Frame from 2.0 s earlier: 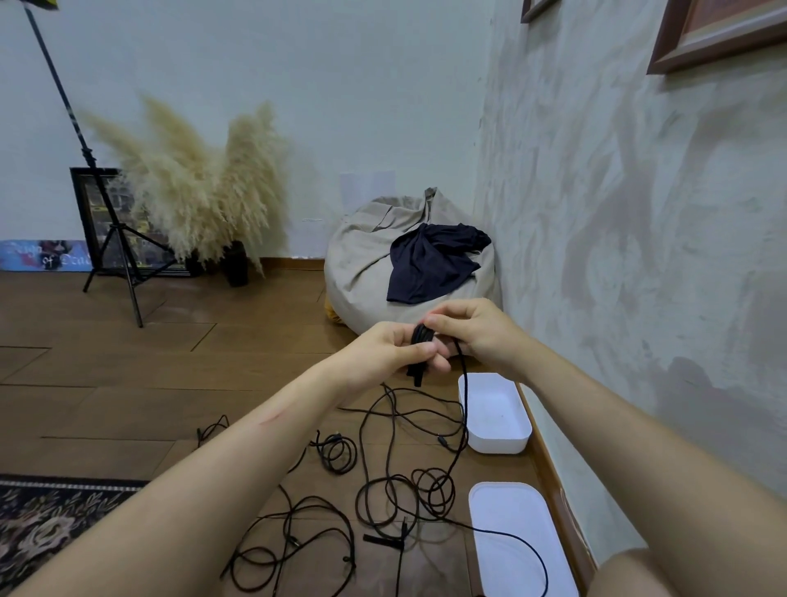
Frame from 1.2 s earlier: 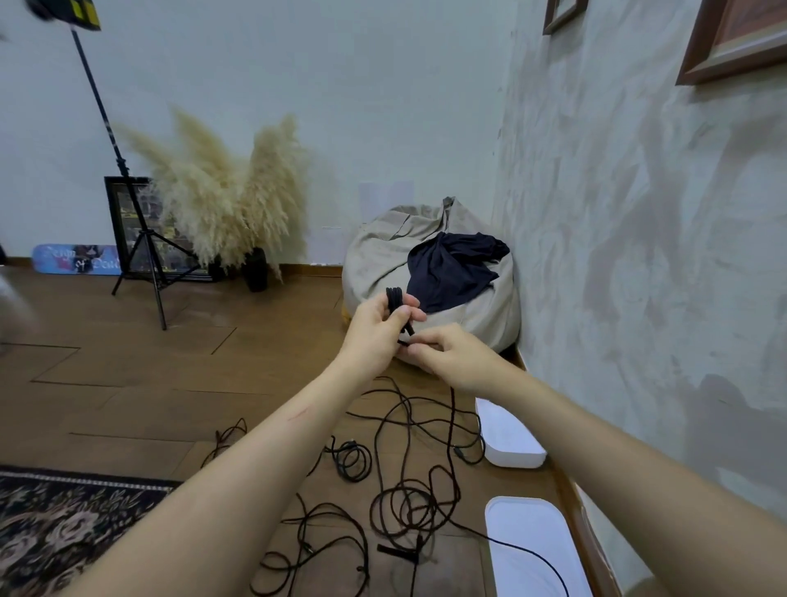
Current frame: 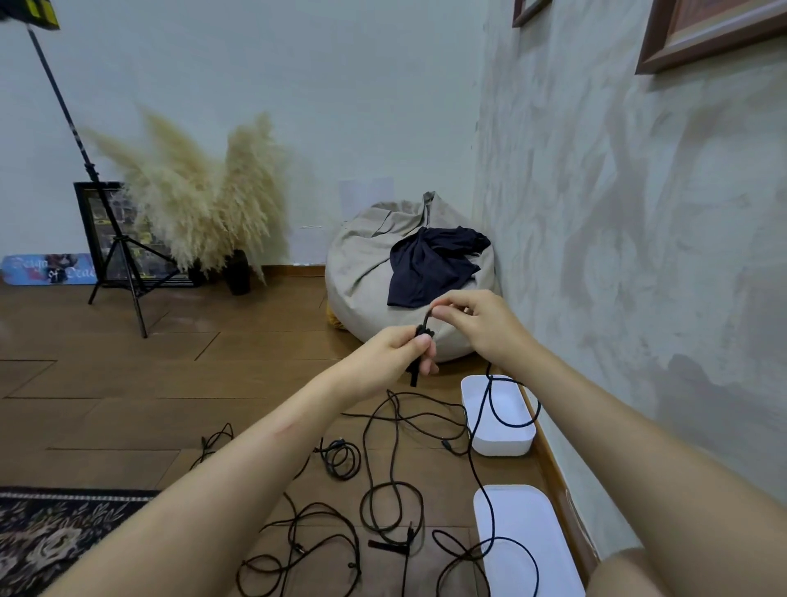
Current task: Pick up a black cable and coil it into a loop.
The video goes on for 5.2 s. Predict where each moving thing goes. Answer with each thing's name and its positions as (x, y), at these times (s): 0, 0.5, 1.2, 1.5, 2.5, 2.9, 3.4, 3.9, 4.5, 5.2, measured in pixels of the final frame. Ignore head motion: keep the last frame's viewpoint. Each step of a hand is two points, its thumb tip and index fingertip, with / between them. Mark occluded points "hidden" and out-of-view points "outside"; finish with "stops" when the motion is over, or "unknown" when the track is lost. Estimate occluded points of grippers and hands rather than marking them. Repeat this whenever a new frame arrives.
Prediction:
long black cable with strap: (423, 332) (379, 296) (409, 333) (413, 336) (390, 328) (386, 323) (385, 324) (408, 332) (366, 301) (401, 337)
left hand: (428, 336)/(434, 357) (389, 298)/(399, 302) (411, 326)/(421, 353) (420, 339)/(424, 363) (377, 331)/(386, 352) (373, 327)/(383, 348) (373, 326)/(381, 346) (419, 338)/(426, 353) (374, 302)/(386, 306) (413, 344)/(415, 356)
right hand: (432, 308)/(425, 314) (396, 353)/(385, 360) (419, 329)/(414, 340) (418, 323)/(431, 323) (433, 355)/(425, 344) (424, 341)/(413, 340) (422, 346)/(419, 345) (421, 314)/(416, 320) (382, 355)/(381, 371) (415, 333)/(409, 340)

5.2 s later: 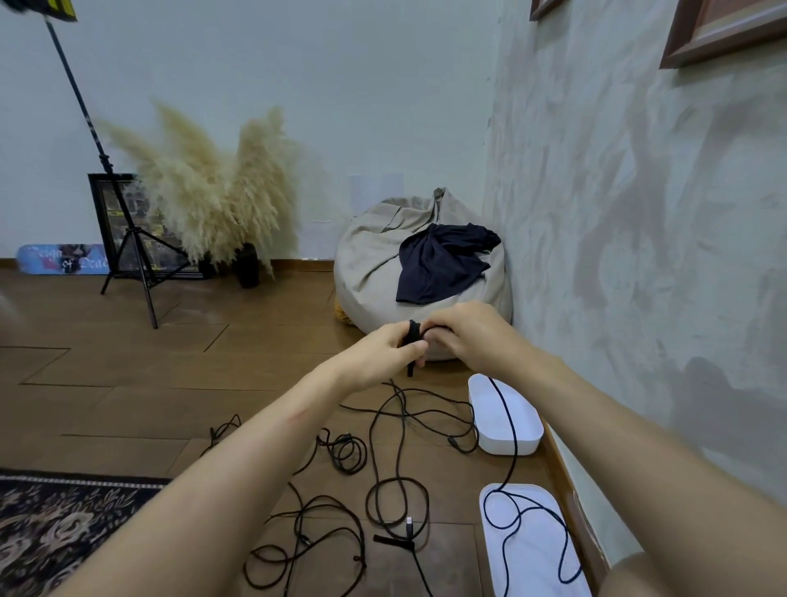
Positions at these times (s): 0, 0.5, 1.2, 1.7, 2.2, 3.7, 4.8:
long black cable with strap: (413, 332) (403, 342) (391, 332) (389, 327) (375, 328) (398, 312) (414, 302)
left hand: (426, 340)/(427, 352) (409, 343)/(406, 367) (396, 331)/(397, 353) (394, 328)/(399, 349) (380, 328)/(387, 347) (402, 314)/(406, 331) (429, 306)/(431, 329)
right hand: (427, 329)/(421, 336) (412, 338)/(415, 335) (433, 340)/(423, 335) (422, 348)/(426, 340) (430, 314)/(426, 317) (411, 330)/(416, 347) (430, 318)/(414, 325)

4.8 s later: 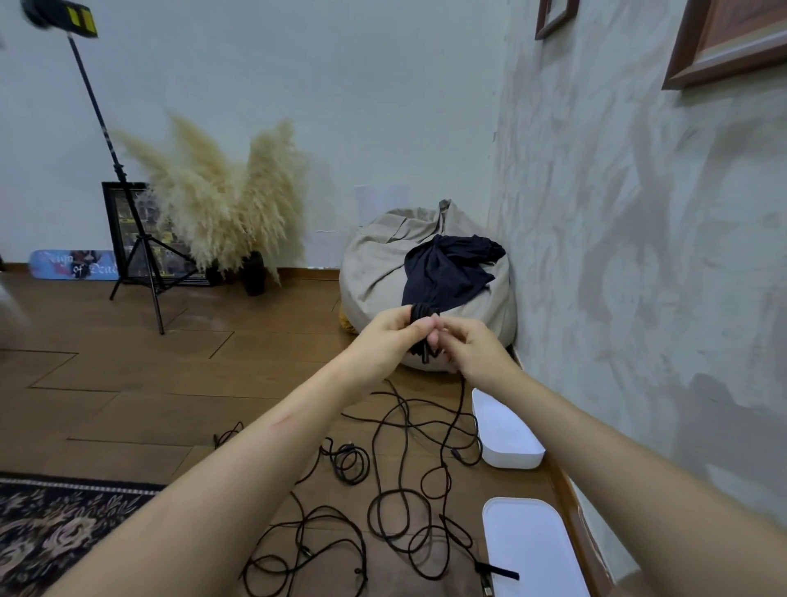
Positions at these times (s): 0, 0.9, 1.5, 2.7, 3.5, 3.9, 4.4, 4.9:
long black cable with strap: (421, 314) (417, 337) (405, 333) (412, 327) (414, 341) (423, 313) (372, 298) (414, 340)
left hand: (435, 318)/(437, 340) (420, 328)/(429, 356) (410, 335)/(412, 357) (418, 326)/(429, 342) (426, 344)/(422, 367) (433, 316)/(440, 335) (382, 303)/(391, 307) (429, 342)/(423, 368)
right hand: (436, 329)/(420, 336) (427, 332)/(422, 351) (439, 331)/(432, 337) (422, 332)/(423, 347) (445, 315)/(439, 323) (443, 311)/(430, 318) (386, 353)/(387, 368) (428, 325)/(425, 330)

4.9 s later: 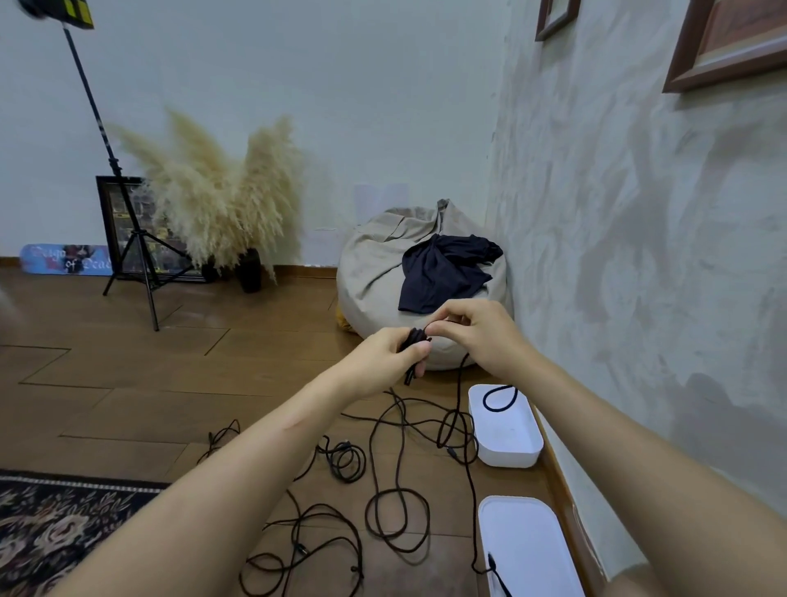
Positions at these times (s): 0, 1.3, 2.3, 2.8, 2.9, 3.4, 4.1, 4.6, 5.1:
long black cable with strap: (414, 338) (382, 314) (372, 289) (398, 343) (400, 349) (395, 354) (393, 339) stops
left hand: (429, 341)/(423, 366) (390, 311)/(388, 335) (389, 286)/(398, 298) (408, 346)/(402, 365) (409, 348)/(407, 373) (410, 360)/(402, 375) (405, 346)/(401, 362) (400, 343)/(397, 358) (405, 348)/(401, 362)
right hand: (429, 324)/(425, 329) (434, 342)/(417, 343) (384, 367)/(378, 369) (420, 365)/(409, 374) (420, 357)/(408, 360) (417, 359)/(415, 354) (411, 363)/(406, 348) (430, 349)/(412, 343) (435, 344)/(419, 338)

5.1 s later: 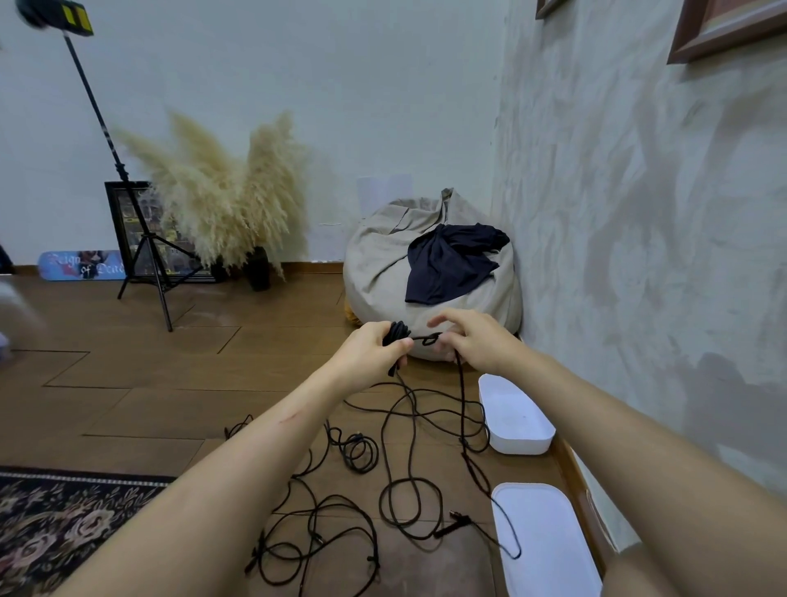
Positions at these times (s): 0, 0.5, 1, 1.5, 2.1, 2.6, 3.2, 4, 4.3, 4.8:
long black cable with strap: (397, 332) (403, 333) (391, 321) (430, 317) (370, 280) (424, 335) (420, 318) (377, 283) (384, 318) (411, 324)
left hand: (410, 337)/(406, 352) (415, 340)/(410, 355) (405, 325)/(402, 343) (439, 321)/(440, 344) (384, 280)/(392, 296) (427, 316)/(442, 340) (426, 317)/(433, 338) (388, 290)/(397, 294) (392, 319)/(393, 332) (424, 325)/(416, 351)
right hand: (440, 333)/(424, 327) (421, 351)/(421, 351) (436, 324)/(434, 330) (436, 294)/(436, 300) (388, 336)/(384, 352) (427, 317)/(433, 327) (437, 303)/(438, 309) (395, 346)/(391, 361) (437, 303)/(432, 314) (455, 312)/(458, 324)

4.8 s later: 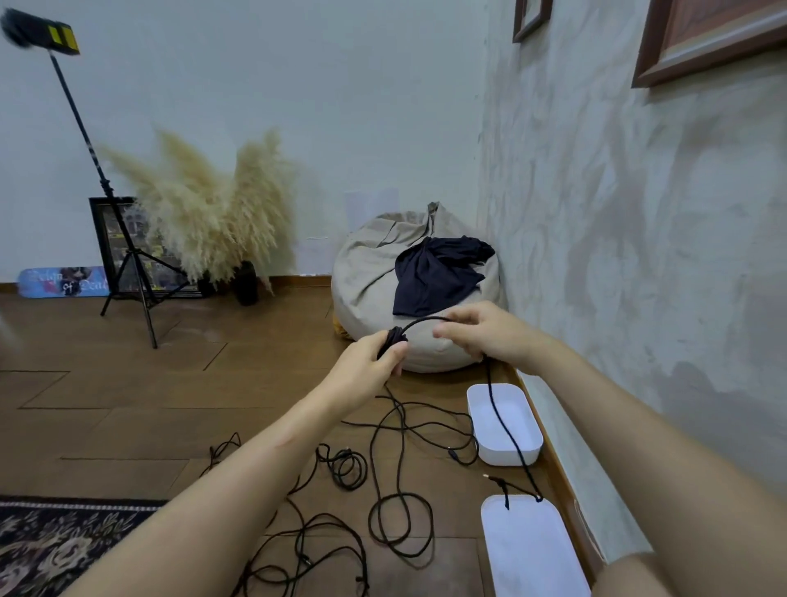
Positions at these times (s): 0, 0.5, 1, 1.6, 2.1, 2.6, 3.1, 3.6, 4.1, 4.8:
long black cable with strap: (393, 338) (405, 328) (407, 327) (412, 315) (403, 323) (366, 300) (362, 312) (401, 339) (405, 344) (412, 339)
left hand: (406, 340)/(398, 366) (415, 329)/(416, 352) (420, 327)/(419, 349) (418, 314)/(427, 333) (407, 301)/(413, 316) (377, 304)/(381, 313) (371, 320)/(370, 332) (413, 346)/(421, 346) (414, 351)/(419, 351) (421, 342)/(424, 361)
right hand: (436, 326)/(439, 338) (431, 306)/(428, 321) (432, 285)/(429, 295) (423, 298)/(416, 305) (414, 316)/(400, 327) (384, 348)/(378, 367) (388, 345)/(371, 352) (412, 336)/(411, 354) (412, 335)/(413, 346) (422, 326)/(420, 330)

